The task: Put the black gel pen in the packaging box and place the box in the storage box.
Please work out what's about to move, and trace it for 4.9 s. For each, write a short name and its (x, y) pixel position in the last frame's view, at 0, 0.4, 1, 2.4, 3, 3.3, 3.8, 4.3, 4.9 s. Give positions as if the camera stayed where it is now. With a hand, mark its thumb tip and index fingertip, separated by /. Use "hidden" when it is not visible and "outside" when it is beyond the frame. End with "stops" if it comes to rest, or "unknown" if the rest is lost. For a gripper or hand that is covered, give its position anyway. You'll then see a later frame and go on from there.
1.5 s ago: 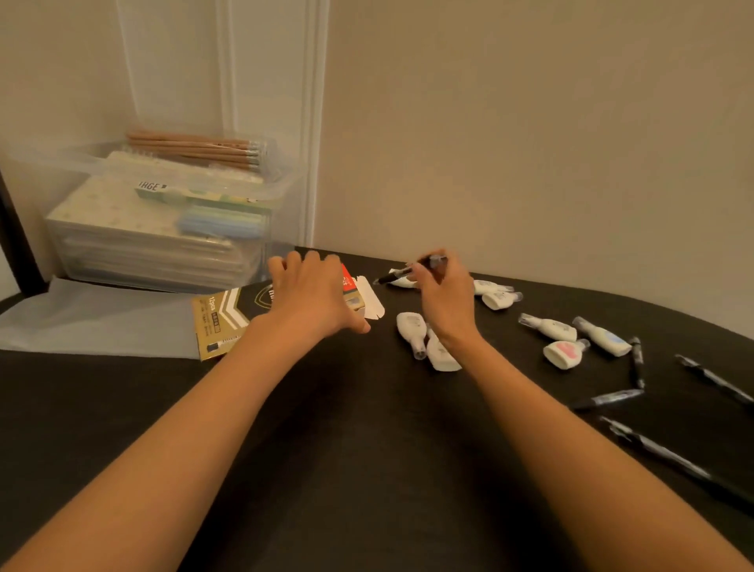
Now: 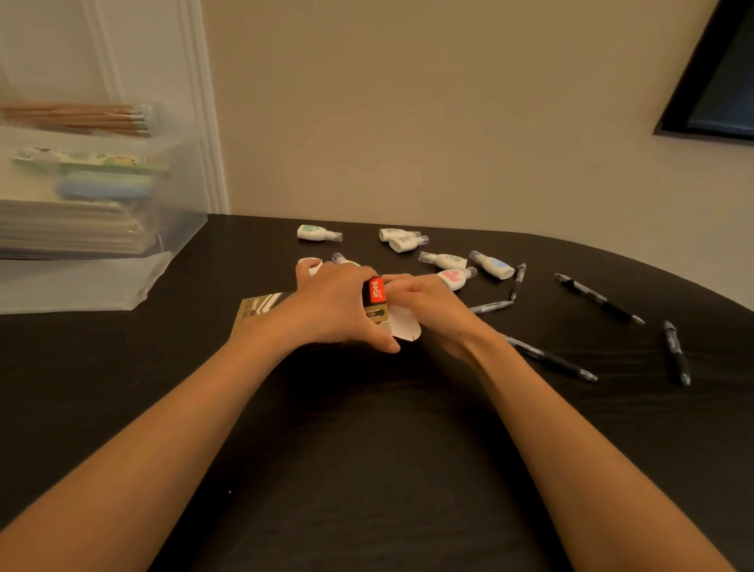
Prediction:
black and gold pen box: (312, 316) (307, 308) (289, 307) (300, 317) (305, 318) (306, 317) (307, 315) (315, 314) (317, 321)
black gel pen: (481, 309) (466, 314) hidden (383, 293) (386, 294) (386, 296) (389, 283) hidden hidden
left hand: (404, 338)/(383, 281) (393, 334)/(374, 264) (379, 328)/(352, 254) (394, 345)/(373, 275) (400, 345)/(378, 275) (401, 345)/(376, 274) (401, 339)/(374, 266) (411, 336)/(382, 277) (412, 348)/(386, 286)
right hand: (375, 294)/(362, 295) (444, 312)/(431, 306) (392, 315)/(377, 302) (390, 286)/(394, 285) (392, 288)/(391, 285) (386, 296)/(382, 290) (402, 273)/(399, 273) (382, 277)/(375, 276) (384, 295)/(378, 295)

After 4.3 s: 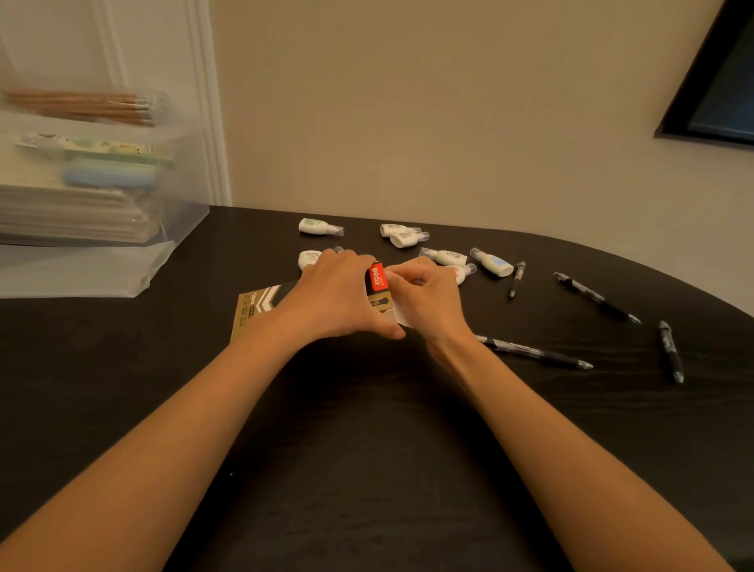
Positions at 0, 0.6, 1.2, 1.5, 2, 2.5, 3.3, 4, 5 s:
black and gold pen box: (313, 304) (316, 312) (291, 310) (289, 316) (285, 311) (288, 306) (310, 305) (368, 293) (323, 323)
black gel pen: (534, 353) (534, 353) (529, 353) (486, 324) (384, 291) (392, 295) hidden hidden hidden
black gel pen: (517, 280) (517, 280) (517, 280) (517, 280) (517, 280) (517, 280) (517, 280) (518, 274) (455, 287)
left hand: (408, 328)/(381, 269) (409, 340)/(384, 279) (387, 346)/(359, 274) (386, 347)/(361, 284) (383, 331)/(353, 272) (384, 324)/(353, 246) (406, 330)/(376, 250) (449, 314)/(420, 250) (418, 348)/(384, 299)
right hand: (381, 269)/(374, 268) (382, 287)/(377, 287) (474, 349)/(477, 340) (456, 266)/(451, 278) (431, 261)/(425, 264) (420, 272)/(417, 271) (389, 320)/(375, 316) (506, 281)/(519, 287) (446, 285)/(443, 288)

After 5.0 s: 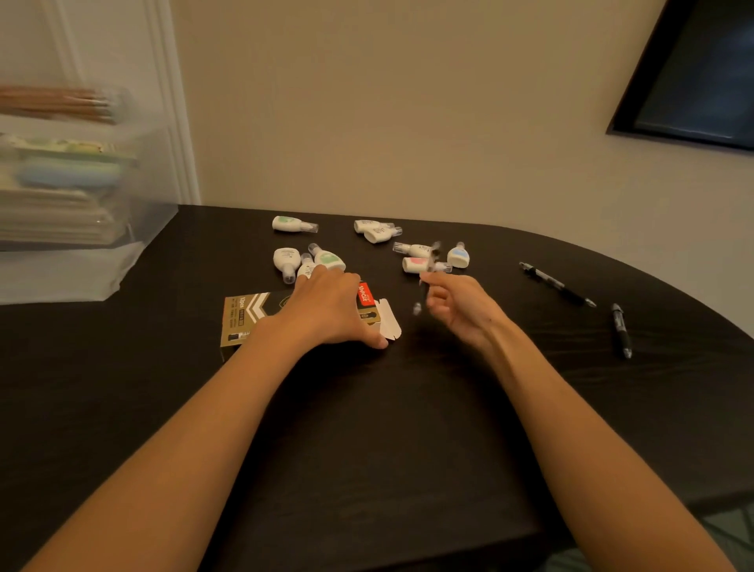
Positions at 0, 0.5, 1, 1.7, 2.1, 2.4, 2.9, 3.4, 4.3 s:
black and gold pen box: (300, 318) (291, 315) (298, 313) (315, 314) (379, 313) (431, 323) (424, 325) (348, 318) (341, 313)
black gel pen: (426, 278) (384, 288) (381, 290) hidden hidden hidden hidden hidden hidden
black gel pen: (622, 330) (622, 330) (622, 330) (622, 330) (622, 330) (624, 328) (593, 307) (452, 275) (427, 284)
left hand: (394, 338)/(360, 293) (386, 329)/(350, 269) (393, 329)/(356, 278) (417, 327)/(377, 277) (474, 334)/(435, 267) (523, 345)/(482, 284) (515, 351)/(476, 292) (439, 333)/(406, 274) (435, 324)/(399, 263)
right hand: (418, 277)/(416, 281) (391, 269)/(378, 278) (387, 280)/(372, 277) (384, 298)/(373, 294) (501, 285)/(491, 281) (612, 333)/(640, 332) (560, 307)/(559, 300) (411, 274)/(406, 281) (438, 261)/(428, 263)

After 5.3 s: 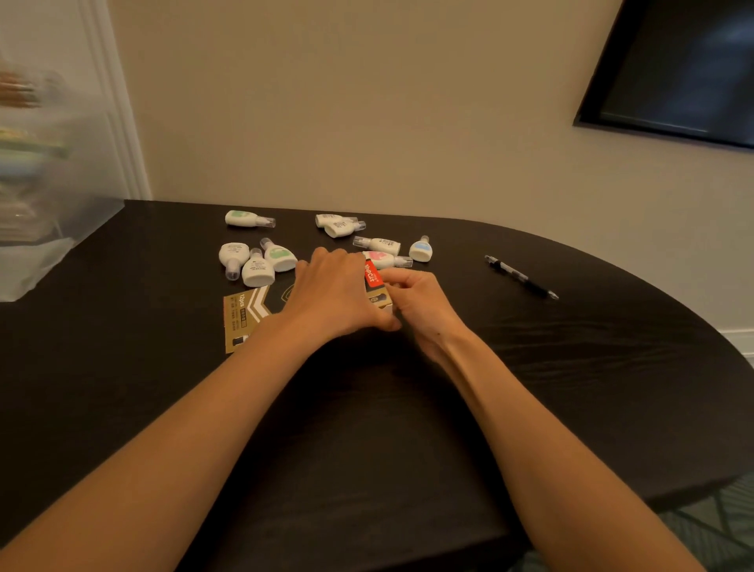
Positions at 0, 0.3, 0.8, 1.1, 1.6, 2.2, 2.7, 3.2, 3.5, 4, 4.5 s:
black and gold pen box: (306, 309) (344, 301) (376, 296) (371, 290) (253, 291) (181, 285) (224, 290) (237, 293) (238, 291) (245, 301) (248, 306)
black gel pen: (521, 277) (521, 277) (519, 276) (490, 267) (374, 258) (327, 230) (315, 255) (307, 252) (307, 247) hidden hidden
left hand: (407, 319)/(368, 277) (436, 312)/(401, 262) (459, 309)/(423, 267) (454, 307)/(424, 253) (322, 322)/(328, 267) (255, 295)/(282, 247) (305, 303)/(305, 254) (319, 302)/(309, 249) (319, 300)/(309, 249) (327, 311)/(313, 271) (342, 319)/(321, 283)
right hand: (372, 283)/(357, 277) (431, 271)/(418, 258) (525, 281)/(531, 279) (488, 276)/(491, 277) (373, 247)/(369, 251) (326, 222)/(325, 223) (289, 254)/(293, 247) (313, 239)/(307, 242) (324, 239)/(318, 238) (307, 263)/(301, 260) (310, 267)/(305, 269)

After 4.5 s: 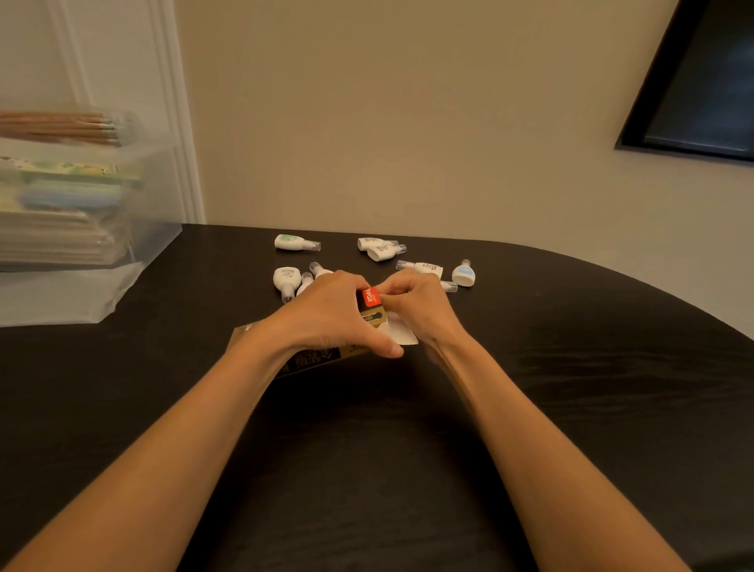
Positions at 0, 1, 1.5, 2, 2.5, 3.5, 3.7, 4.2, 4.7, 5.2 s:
black and gold pen box: (311, 333) (332, 285) (343, 258) (340, 271) (340, 269) (340, 269) (338, 265) (258, 109) (46, 70) outside
left hand: (403, 347)/(378, 311) (366, 207)/(311, 192) (348, 218)/(341, 179) (330, 204)/(317, 181) (338, 209)/(326, 188) (331, 209)/(331, 201) (313, 206)/(308, 182) (194, 95)/(215, 125) outside outside
right hand: (368, 295)/(362, 297) (343, 266)/(346, 246) (343, 245)/(352, 203) (345, 260)/(358, 230) (378, 205)/(358, 204) (357, 218)/(347, 199) (348, 202)/(348, 194) (309, 90)/(321, 90) (75, 51)/(92, 50) (33, 115)/(41, 113)

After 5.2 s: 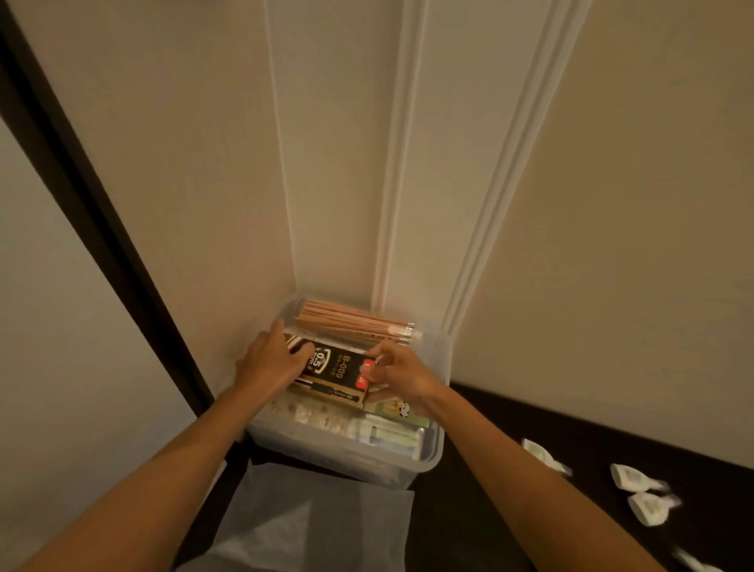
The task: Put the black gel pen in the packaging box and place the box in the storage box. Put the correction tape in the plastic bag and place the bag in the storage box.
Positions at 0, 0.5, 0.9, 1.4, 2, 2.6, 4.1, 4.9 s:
black and gold pen box: (328, 369) (308, 388) (304, 392) (297, 398) stops
green and white slim carton: (383, 406) (365, 396) (364, 387) (367, 363) (367, 366) (362, 369) (321, 371) (328, 375)
left hand: (310, 340)/(289, 320) (325, 413)/(341, 355) (320, 415)/(339, 360) (367, 399)/(337, 382) (354, 403)/(351, 389) (353, 393)/(356, 385) (317, 380)/(327, 350) (443, 537)/(428, 502)
right hand: (360, 371)/(363, 361) (387, 415)/(380, 376) (398, 401)/(395, 373) (403, 374)/(399, 350) (402, 380)/(402, 356) (401, 383)/(400, 363) (384, 394)/(374, 371) (540, 543)/(530, 514)

